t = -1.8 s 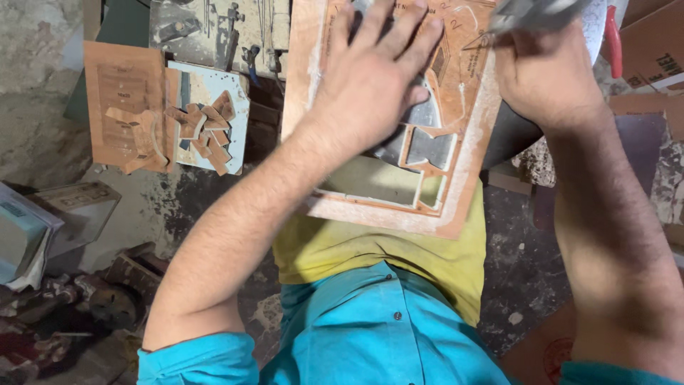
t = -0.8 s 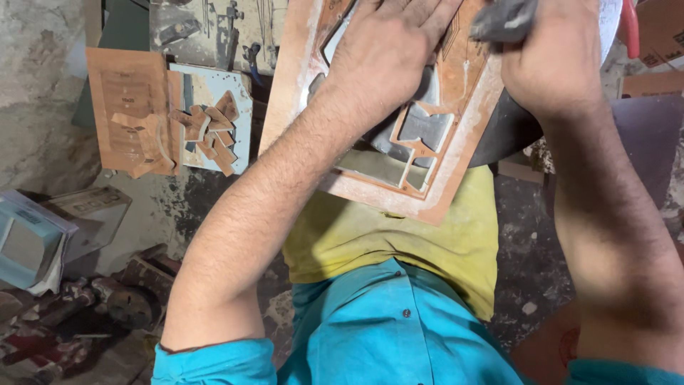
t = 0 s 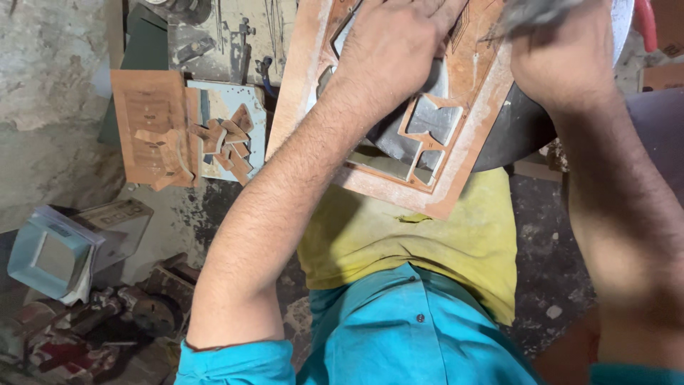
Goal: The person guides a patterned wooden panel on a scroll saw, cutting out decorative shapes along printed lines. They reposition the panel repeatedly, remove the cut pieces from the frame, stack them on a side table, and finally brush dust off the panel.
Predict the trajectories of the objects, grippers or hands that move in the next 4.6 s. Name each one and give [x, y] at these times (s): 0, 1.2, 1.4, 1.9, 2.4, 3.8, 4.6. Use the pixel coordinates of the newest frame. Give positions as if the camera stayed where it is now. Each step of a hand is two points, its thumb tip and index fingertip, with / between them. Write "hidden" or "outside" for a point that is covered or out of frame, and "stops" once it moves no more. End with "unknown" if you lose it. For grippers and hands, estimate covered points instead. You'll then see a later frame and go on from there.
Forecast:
patterned wooden panel with cut-outs: [398, 75] [396, 75] [396, 70] [403, 60] [398, 64] [418, 85] [445, 93]
curved wooden cut-out piece: [468, 37] [455, 42] [451, 34] [443, 17] [443, 17] [418, 42] [193, 155]
left hand: [431, 36]/outside [430, 38]/[432, 25] [428, 39]/[440, 7] [387, 31]/outside [305, 85]/[308, 96] [374, 34]/outside [206, 155]/[184, 162]
right hand: [529, 30]/[522, 33] [520, 36]/[514, 23] [528, 44]/[535, 21] [425, 125]/[448, 77] [433, 120]/[452, 78] [481, 192]/[498, 150] [499, 183]/[500, 173]

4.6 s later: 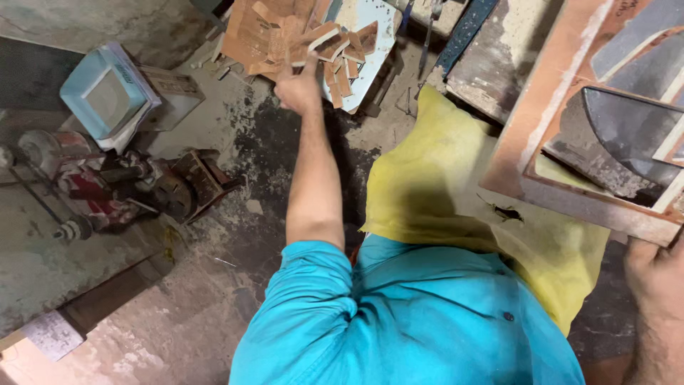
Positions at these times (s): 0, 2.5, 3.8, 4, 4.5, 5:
patterned wooden panel with cut-outs: [636, 96] outside [677, 53] [616, 37] [620, 33] [636, 4]
curved wooden cut-out piece: [310, 45] [385, 50] stops
right hand: [643, 222]/[646, 212] [664, 124]/outside outside outside outside outside

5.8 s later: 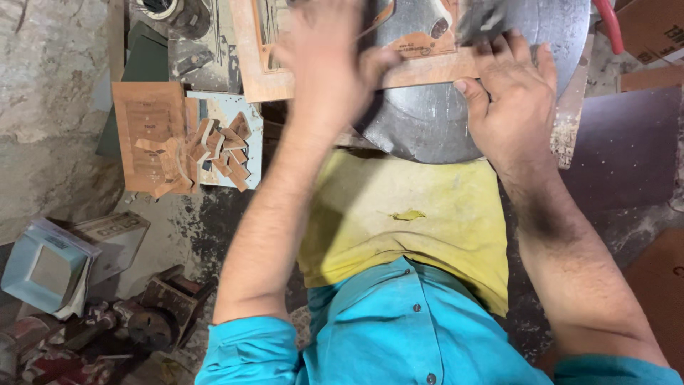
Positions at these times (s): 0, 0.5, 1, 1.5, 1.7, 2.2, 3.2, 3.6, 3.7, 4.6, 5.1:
patterned wooden panel with cut-outs: [361, 27] [343, 40] [356, 99] [371, 130] [375, 128] [380, 131] [384, 125] [388, 125] [385, 125] [405, 37] [442, 38]
left hand: [384, 63]/[354, 11] [235, 30]/[242, 41] [312, 199]/[310, 190] [268, 186]/[291, 183] [293, 193]/[308, 188] [302, 194]/[314, 190] [309, 191]/[319, 184] [311, 189]/[319, 189] [303, 185]/[300, 183] [412, 82]/[423, 29] [406, 62]/[435, 21]
right hand: [461, 85]/[479, 44] [461, 77]/[481, 34] [470, 58]/[466, 48] [469, 55]/[463, 44] [474, 55]/[465, 37] [481, 50]/[472, 44] [482, 46]/[480, 37] [483, 42]/[482, 35] [480, 48]/[481, 29] [450, 121]/[478, 80] [419, 137]/[455, 99]

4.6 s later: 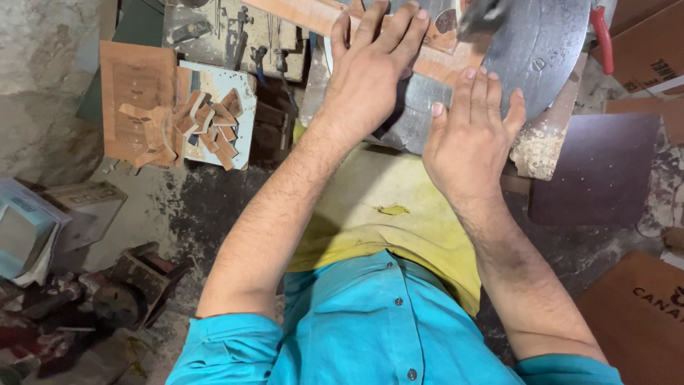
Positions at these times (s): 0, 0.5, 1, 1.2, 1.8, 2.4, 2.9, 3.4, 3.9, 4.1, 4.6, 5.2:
patterned wooden panel with cut-outs: [401, 21] [437, 26] [440, 22] [427, 6] [402, 4] outside outside outside [383, 1] outside outside outside
left hand: [404, 70]/[420, 15] [399, 47]/[432, 9] [397, 76]/[437, 34] [395, 86]/[433, 44] [424, 105]/[430, 56] [459, 55]/[452, 17] [457, 50]/[449, 40] [451, 49]/[446, 42] [452, 49]/[449, 39] [458, 53]/[449, 41] [446, 46]/[443, 39] outside
right hand: [437, 113]/[468, 74] [404, 124]/[444, 91] [580, 41]/[572, 30] [546, 30]/[590, 10] outside outside [472, 102]/[497, 75] outside outside outside outside [590, 62]/outside

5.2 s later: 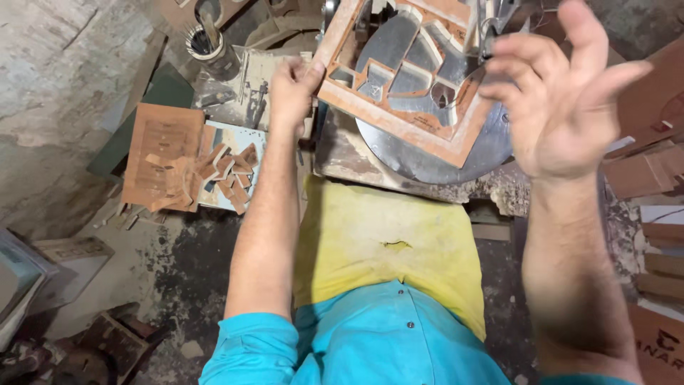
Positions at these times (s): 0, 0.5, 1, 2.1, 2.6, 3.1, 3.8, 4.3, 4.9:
patterned wooden panel with cut-outs: [411, 64] [364, 96] [344, 120] [395, 136] [394, 144] [362, 125] [346, 126] stops
curved wooden cut-out piece: [211, 165] [211, 165] [211, 165] hidden hidden [146, 126] [333, 79] [359, 84] [391, 92]
curved wooden cut-out piece: [182, 180] [182, 180] [182, 180] [182, 180] [182, 180] [167, 141] [320, 89] [339, 95] [367, 105]
left hand: [319, 65]/[312, 61] [271, 162]/[273, 154] [268, 198]/[277, 190] [230, 161]/[198, 151] [224, 166]/[204, 153] [175, 143]/[153, 121] [340, 104]/[322, 63] [357, 110]/[343, 73] [390, 118]/[372, 72]
right hand: [563, 93]/[548, 46] [451, 169]/[469, 137] [432, 172]/[436, 159] [484, 194]/[482, 193] [476, 196]/[478, 195] [432, 171]/[439, 157] [425, 175]/[435, 160] stops

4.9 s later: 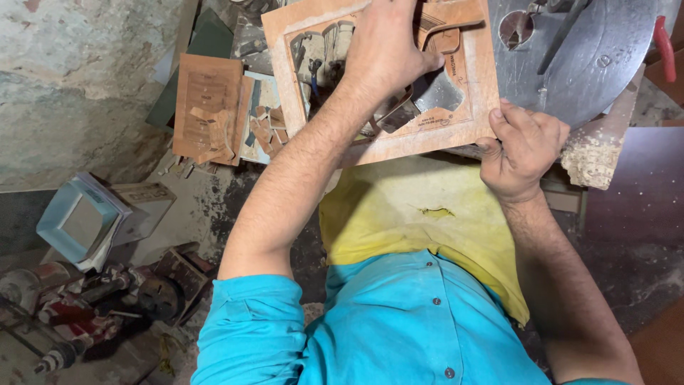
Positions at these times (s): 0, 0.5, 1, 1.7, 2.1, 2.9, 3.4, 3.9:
patterned wooden panel with cut-outs: [385, 70] [385, 74] [385, 76] [390, 79] [413, 87] [447, 93] [452, 98] [447, 91]
curved wooden cut-out piece: [444, 24] [424, 41] stops
curved wooden cut-out piece: [411, 43] [413, 77] [429, 104] [425, 96] stops
left hand: [439, 59]/outside [398, 96]/[387, 47] [439, 139]/[383, 70] [344, 150]/[298, 115] [240, 164]/[227, 164] [269, 134]/[248, 119] [258, 124]/[247, 109] [246, 98]/[249, 89]
right hand: [475, 137]/[492, 115] [476, 137]/[492, 114] [477, 137]/[493, 116] [481, 136]/[498, 114] [510, 127]/[518, 124] [547, 157]/[556, 158] [555, 173]/[562, 172] [540, 165]/[546, 161]

